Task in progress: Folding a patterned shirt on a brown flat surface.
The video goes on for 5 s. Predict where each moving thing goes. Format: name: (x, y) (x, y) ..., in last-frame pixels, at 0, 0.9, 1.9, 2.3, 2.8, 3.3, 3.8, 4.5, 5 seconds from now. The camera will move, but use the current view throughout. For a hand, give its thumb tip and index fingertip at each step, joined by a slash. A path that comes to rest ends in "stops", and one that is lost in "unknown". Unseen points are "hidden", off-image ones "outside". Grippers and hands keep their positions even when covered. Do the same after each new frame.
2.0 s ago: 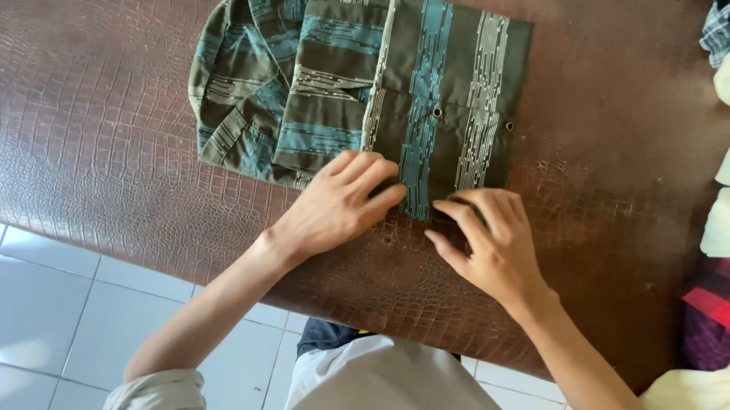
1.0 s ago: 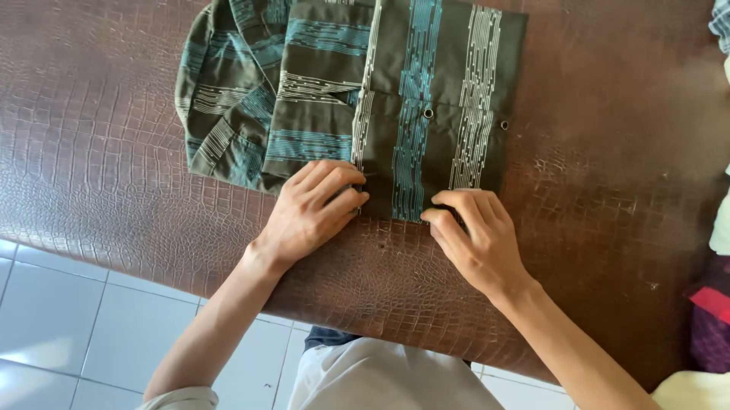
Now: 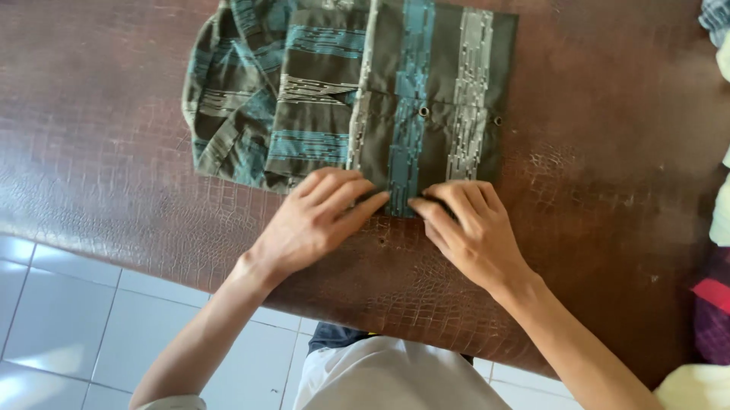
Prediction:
left hand: (368, 205)/(375, 200) (431, 147)/(430, 86) (442, 66)/outside (442, 59)/(442, 10) (445, 60)/outside (434, 112)/(426, 45) (434, 114)/(413, 39) (422, 114)/(410, 38) (424, 113)/(410, 37)
right hand: (426, 212)/(417, 207) (434, 183)/(443, 126) (455, 73)/(494, 16) (454, 65)/(458, 9) (452, 68)/(501, 10) (444, 78)/(460, 24) (430, 78)/(439, 29) (423, 83)/(427, 45) (422, 83)/(429, 44)

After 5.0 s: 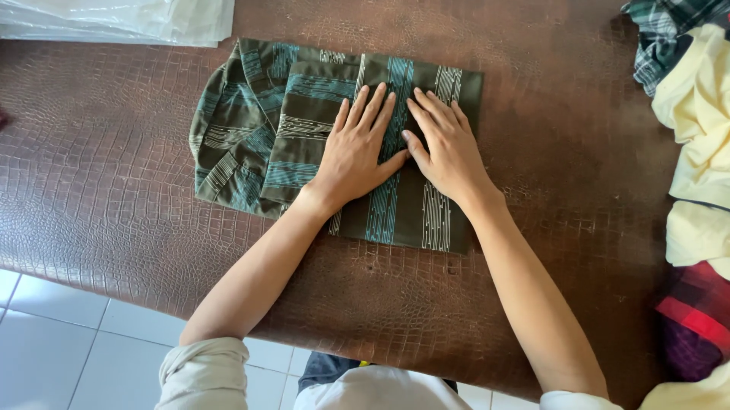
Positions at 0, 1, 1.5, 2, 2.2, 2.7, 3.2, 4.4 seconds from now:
left hand: (407, 156)/(392, 96) (403, 146)/(398, 97) (397, 143)/(393, 93) (411, 113)/(417, 71) (406, 116)/(401, 71) (409, 117)/(414, 77) (408, 130)/(386, 66) (412, 129)/(398, 80)
right hand: (403, 132)/(408, 101) (441, 110)/(455, 81) (414, 123)/(426, 91) (425, 115)/(420, 76) (430, 112)/(427, 78) (417, 115)/(408, 72) (477, 95)/(492, 69) (474, 111)/(475, 74)

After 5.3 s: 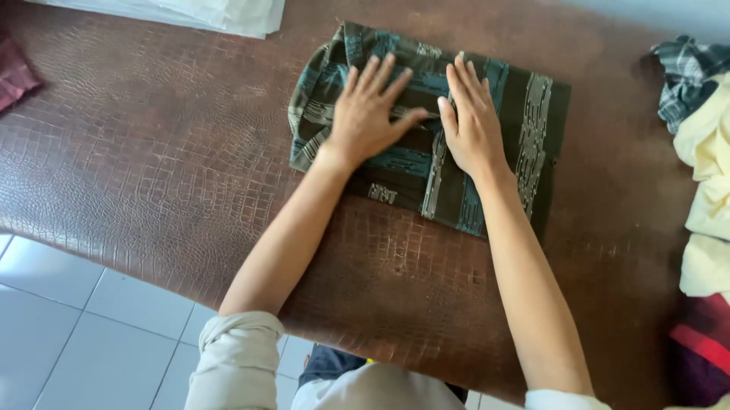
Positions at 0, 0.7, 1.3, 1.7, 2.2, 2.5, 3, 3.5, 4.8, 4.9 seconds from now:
left hand: (426, 115)/(409, 69) (381, 73)/(372, 36) (386, 75)/(386, 42) (393, 60)/(394, 21) (416, 76)/(413, 35) (408, 60)/(388, 21) (396, 58)/(378, 12) (386, 62)/(363, 25) (389, 67)/(370, 29) (386, 70)/(361, 28)
right hand: (440, 98)/(448, 63) (431, 97)/(436, 70) (390, 73)/(406, 37) (407, 54)/(395, 18) (430, 71)/(423, 44) (428, 72)/(423, 43) (426, 72)/(422, 44) (426, 72)/(423, 44) (405, 79)/(413, 48) (405, 80)/(416, 49)

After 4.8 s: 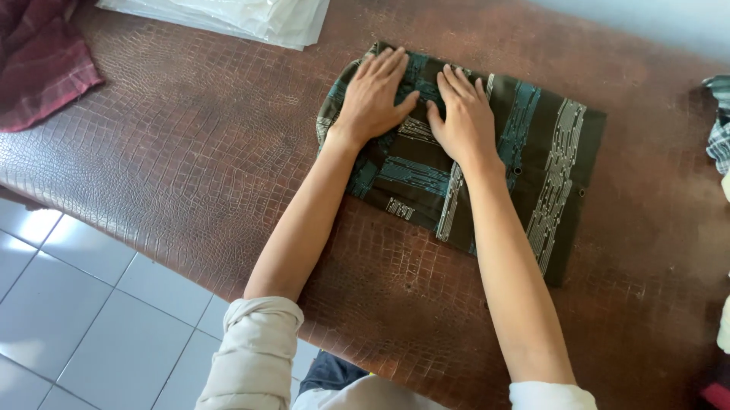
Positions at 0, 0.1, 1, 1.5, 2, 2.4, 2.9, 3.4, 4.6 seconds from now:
left hand: (417, 91)/(402, 53) (414, 93)/(394, 52) (410, 124)/(413, 87) (410, 152)/(419, 112) (379, 127)/(365, 87) (360, 146)/(343, 106) (354, 149)/(336, 111) (354, 152)/(334, 112) (338, 142)/(335, 104)
right hand: (431, 103)/(442, 74) (432, 104)/(445, 75) (420, 108)/(418, 102) (418, 155)/(423, 122) (393, 158)/(390, 128) (357, 103)/(335, 80) (356, 106)/(339, 85) (348, 102)/(331, 79) (341, 150)/(341, 116)

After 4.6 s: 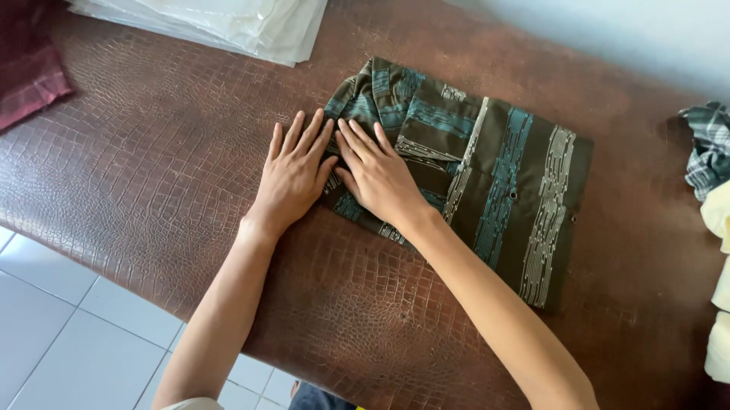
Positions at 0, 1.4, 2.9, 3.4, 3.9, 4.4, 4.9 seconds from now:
left hand: (335, 161)/(333, 122) (408, 217)/(417, 180) (415, 156)/(398, 109) (497, 203)/(505, 155) (497, 202)/(500, 156) (501, 203)/(508, 156) (530, 167)/(522, 125)
right hand: (337, 169)/(338, 134) (440, 212)/(437, 183) (500, 196)/(508, 167) (518, 181)/(535, 160) (506, 165)/(511, 134) (576, 149)/(589, 118) (521, 168)/(536, 133)

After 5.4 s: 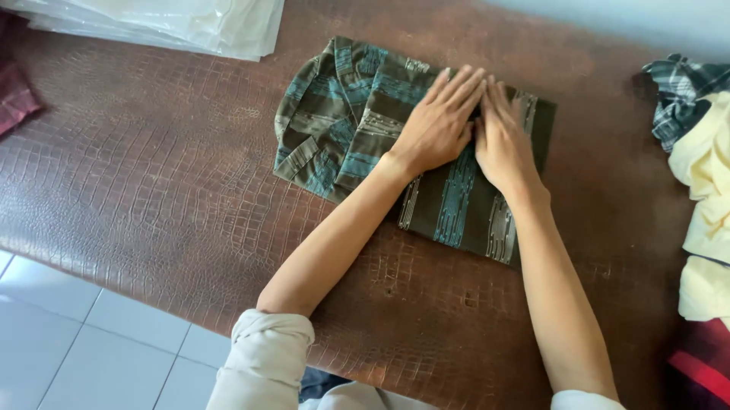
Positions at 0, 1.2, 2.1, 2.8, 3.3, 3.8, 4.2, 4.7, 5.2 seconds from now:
left hand: (473, 121)/(485, 77) (472, 130)/(464, 76) (400, 81)/(364, 40) (415, 133)/(416, 91) (402, 167)/(405, 121) (412, 223)/(431, 176) (513, 168)/(545, 150) (499, 166)/(521, 146) (495, 167)/(517, 147)
right hand: (479, 122)/(482, 80) (529, 117)/(537, 92) (459, 120)/(468, 90) (425, 150)/(423, 100) (423, 150)/(417, 111) (465, 243)/(448, 202) (458, 209)/(449, 191) (446, 255)/(429, 218) (426, 239)/(404, 214)

